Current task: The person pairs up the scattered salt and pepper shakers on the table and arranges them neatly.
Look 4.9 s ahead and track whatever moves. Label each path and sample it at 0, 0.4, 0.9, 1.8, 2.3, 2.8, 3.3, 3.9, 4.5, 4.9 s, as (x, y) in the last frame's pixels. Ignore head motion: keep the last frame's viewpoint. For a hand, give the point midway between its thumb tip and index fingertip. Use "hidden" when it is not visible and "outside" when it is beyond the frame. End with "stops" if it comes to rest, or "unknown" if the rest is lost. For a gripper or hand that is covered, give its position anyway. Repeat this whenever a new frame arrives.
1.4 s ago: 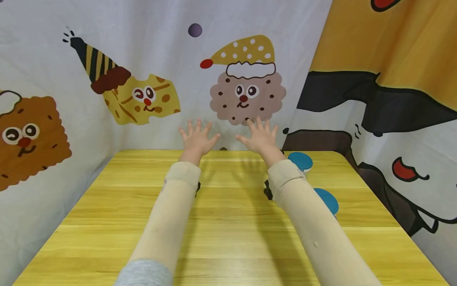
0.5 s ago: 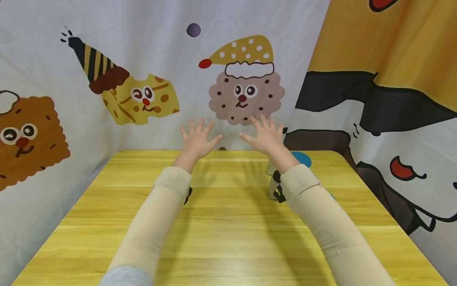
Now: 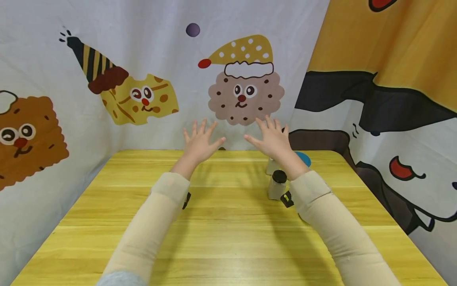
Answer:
left hand: (221, 129) (223, 129) (226, 132) (236, 140) (242, 145) (246, 149) unknown

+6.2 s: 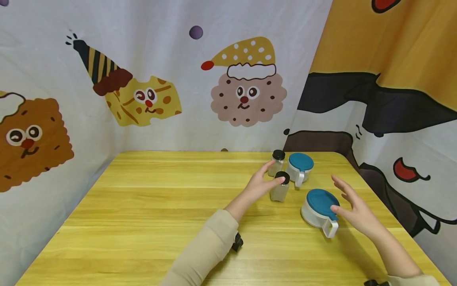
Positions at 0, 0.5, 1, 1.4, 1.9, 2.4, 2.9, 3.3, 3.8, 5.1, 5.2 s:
left hand: (281, 169) (285, 173) (285, 174) (285, 174) (288, 175) stops
right hand: (333, 191) (334, 197) (333, 201) (331, 203) (331, 204) (329, 204) (327, 203) stops

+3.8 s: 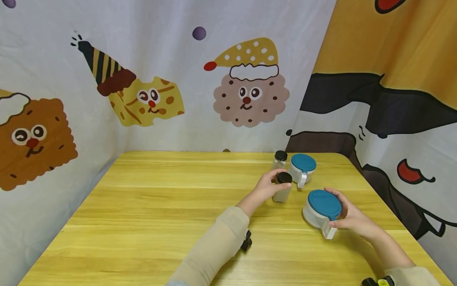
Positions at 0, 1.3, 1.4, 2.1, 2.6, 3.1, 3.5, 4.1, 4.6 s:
glass shaker with black cap: (282, 188) (282, 188) (282, 188) (279, 186) (276, 185) (272, 184) (265, 183) (257, 183) (251, 183)
white seasoning pot with blue lid: (322, 210) (322, 208) (322, 208) (323, 206) (319, 202) (315, 199) (309, 196) (300, 192) (295, 191)
left hand: (292, 177) (290, 179) (290, 178) (287, 176) (284, 175) (279, 174) (272, 173) (263, 173) (257, 172)
right hand: (329, 205) (327, 203) (327, 203) (328, 199) (324, 196) (320, 193) (312, 190) (303, 185) (298, 184)

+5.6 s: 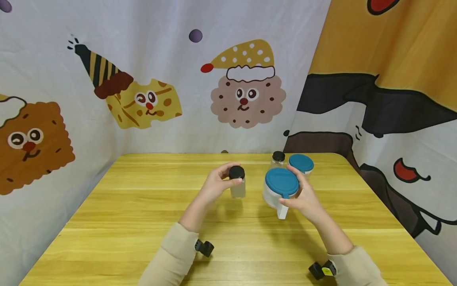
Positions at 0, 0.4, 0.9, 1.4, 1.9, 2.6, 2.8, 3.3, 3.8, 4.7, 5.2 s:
glass shaker with black cap: (238, 182) (231, 183) (220, 183) (213, 183) (204, 185) (191, 189) (187, 190) (183, 193) (182, 196) stops
white seasoning pot with blue lid: (281, 189) (275, 189) (268, 190) (261, 192) (253, 193) (244, 194) (241, 195) (233, 196) (228, 197) (219, 200) (215, 200)
left hand: (243, 172) (236, 172) (225, 173) (217, 173) (208, 175) (193, 179) (190, 181) (186, 184) (185, 187) (183, 189) (182, 191)
right hand: (285, 182) (279, 182) (271, 183) (263, 185) (255, 186) (245, 188) (242, 188) (233, 190) (228, 191) (218, 194) (215, 194)

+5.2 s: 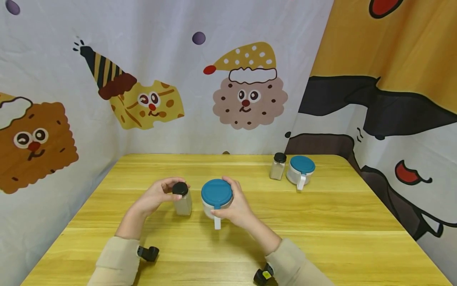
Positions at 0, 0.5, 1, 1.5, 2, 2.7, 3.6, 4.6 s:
white seasoning pot with blue lid: (217, 200) (214, 200) (212, 202) (211, 203) stops
right hand: (217, 194) (215, 194) (212, 195) stops

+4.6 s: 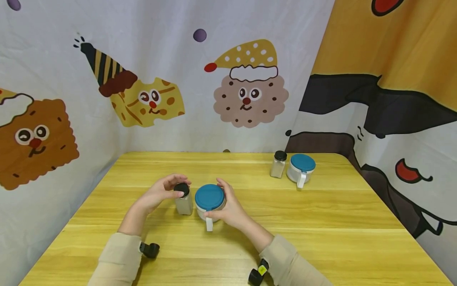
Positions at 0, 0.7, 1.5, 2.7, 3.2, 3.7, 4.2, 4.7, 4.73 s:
left hand: (187, 186) (186, 179) (188, 175) (197, 168) (206, 167) (215, 166) (220, 165) (225, 162) (226, 162)
right hand: (212, 195) (217, 187) (225, 184) (243, 182) (251, 182) (259, 180) (263, 177) (271, 171) (271, 171)

